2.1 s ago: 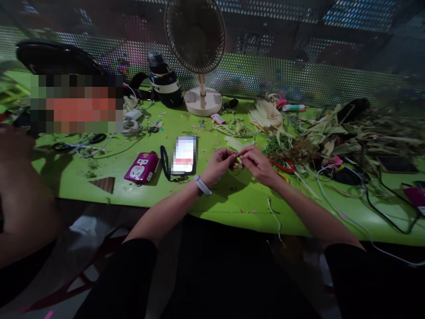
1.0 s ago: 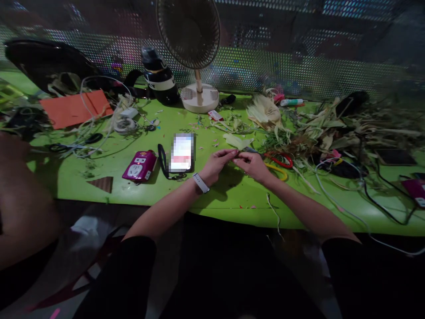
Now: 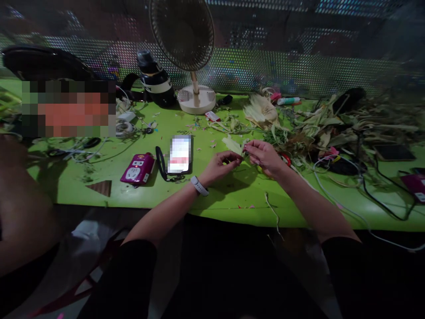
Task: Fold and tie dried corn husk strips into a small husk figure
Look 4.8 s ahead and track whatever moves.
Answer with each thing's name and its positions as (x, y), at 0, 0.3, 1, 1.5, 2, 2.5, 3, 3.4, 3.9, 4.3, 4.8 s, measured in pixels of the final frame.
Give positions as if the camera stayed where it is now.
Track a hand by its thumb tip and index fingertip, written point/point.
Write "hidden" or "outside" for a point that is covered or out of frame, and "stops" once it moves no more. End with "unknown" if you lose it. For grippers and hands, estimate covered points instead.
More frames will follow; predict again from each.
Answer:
pale green corn husk figure: (234, 149) (234, 152) (234, 152) (232, 154) (234, 158) (233, 156) (231, 151) (233, 152) stops
left hand: (242, 162)/(243, 161) (240, 157)/(242, 165) (246, 169)/(241, 168) (243, 161)/(239, 162) (247, 176)/(244, 176) (245, 168)/(241, 169) (241, 157)/(236, 161) (238, 160)/(237, 159) (238, 160)/(236, 159) (241, 161)/(237, 160) (240, 164)/(241, 159)
right hand: (242, 147)/(245, 150) (240, 151)/(244, 153) (238, 151)/(244, 154) (238, 149)/(245, 153) (245, 147)/(246, 145) (248, 142)/(248, 134) (242, 156)/(244, 160) (242, 165)/(242, 167) (244, 170)/(243, 172) (245, 171)/(244, 173) (249, 161)/(245, 154)

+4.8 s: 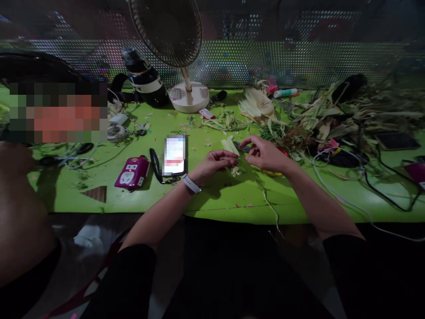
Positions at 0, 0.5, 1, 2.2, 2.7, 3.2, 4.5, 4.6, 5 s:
left hand: (236, 163)/(237, 157) (234, 161)/(234, 154) (229, 161)/(234, 153) (228, 155)/(229, 154) (228, 157)/(231, 155) (229, 154)/(223, 154) (234, 160)/(228, 164) (234, 161)/(228, 164) (239, 165)/(234, 161)
right hand: (246, 159)/(241, 152) (239, 167)/(237, 166) (239, 165)/(236, 163) (238, 153)/(237, 153) (236, 155)/(235, 156) (245, 161)/(245, 161) (234, 165)/(242, 166) (234, 165)/(242, 166) (234, 150)/(240, 153)

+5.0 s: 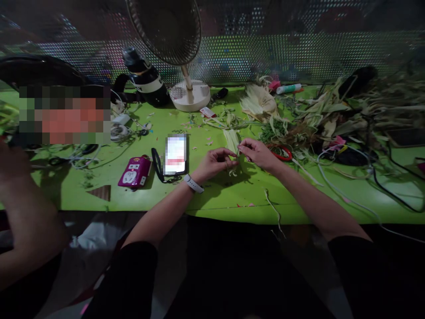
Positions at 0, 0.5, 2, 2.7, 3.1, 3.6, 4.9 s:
left hand: (240, 164)/(235, 159) (228, 165)/(229, 154) (230, 167)/(230, 166) (234, 168)/(233, 165) (237, 168)/(234, 162) (238, 171)/(233, 165) (232, 159)/(233, 155)
right hand: (234, 148)/(241, 152) (233, 148)/(239, 152) (232, 152)/(238, 155) (232, 153)/(238, 155) (237, 152)/(239, 155) (238, 157)/(239, 158) (235, 162)/(237, 164)

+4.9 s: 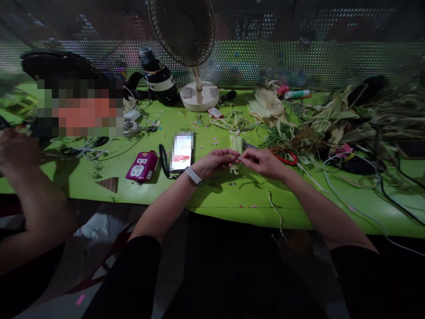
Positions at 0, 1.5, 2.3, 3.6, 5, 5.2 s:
left hand: (237, 159)/(238, 156) (237, 163)/(238, 151) (236, 160)/(241, 153) (239, 159)/(238, 160) (229, 146)/(230, 146) (236, 153)/(239, 151)
right hand: (240, 162)/(242, 165) (243, 163)/(237, 158) (243, 159)/(240, 155) (242, 159)/(240, 160) (254, 140)/(256, 145) (252, 139)/(259, 148)

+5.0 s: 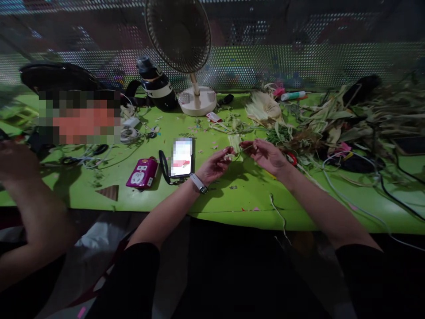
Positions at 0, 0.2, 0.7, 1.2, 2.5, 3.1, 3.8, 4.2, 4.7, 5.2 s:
pale green corn husk figure: (235, 145) (236, 148) (237, 150) (242, 145) (194, 124) (207, 134) (214, 136) (216, 138) stops
scissors with red and yellow handles: (268, 158) (268, 158) (268, 158) (268, 158) (268, 158) (266, 158) (262, 150) (257, 154) stops
left hand: (229, 150)/(230, 150) (236, 156)/(239, 154) (237, 165)/(240, 152) (228, 144)/(228, 155) (218, 136)/(215, 135) (219, 136)/(218, 135) (223, 139)/(222, 138) (225, 140)/(224, 139) (226, 141)/(225, 140) (227, 142)/(227, 141)
right hand: (253, 143)/(256, 147) (251, 142)/(258, 150) (242, 155)/(249, 157) (257, 136)/(264, 142) (276, 164)/(274, 164) (277, 170)/(280, 162) (262, 158)/(268, 148) (260, 163)/(265, 152) stops

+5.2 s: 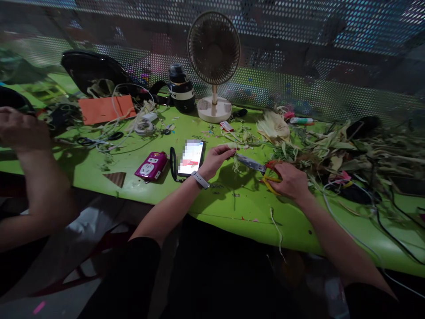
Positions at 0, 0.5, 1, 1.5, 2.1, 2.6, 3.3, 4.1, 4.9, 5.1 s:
pale green corn husk figure: (230, 147) (230, 147) (232, 149) (233, 149) (224, 141) (224, 141) (224, 143) (233, 145) (235, 182) (240, 176)
scissors with red and yellow handles: (262, 168) (262, 168) (263, 168) (263, 168) (264, 176) (259, 179) (258, 179) (265, 170) (271, 171) (271, 171)
left hand: (239, 151)/(238, 150) (238, 150)/(237, 150) (239, 152)/(238, 151) (239, 153)/(238, 153) (234, 146)/(232, 143) (235, 147)/(233, 145) (237, 149)/(236, 148) (244, 159)/(243, 152) (230, 175)/(232, 175) (227, 144)/(234, 145)
right hand: (263, 177)/(271, 170) (264, 177)/(272, 170) (263, 177)/(271, 167) (262, 177)/(270, 168) (261, 186)/(265, 186) (254, 188)/(265, 190) (253, 187)/(264, 191) (270, 177)/(275, 175) (239, 186)/(236, 181) (241, 176)/(243, 176)

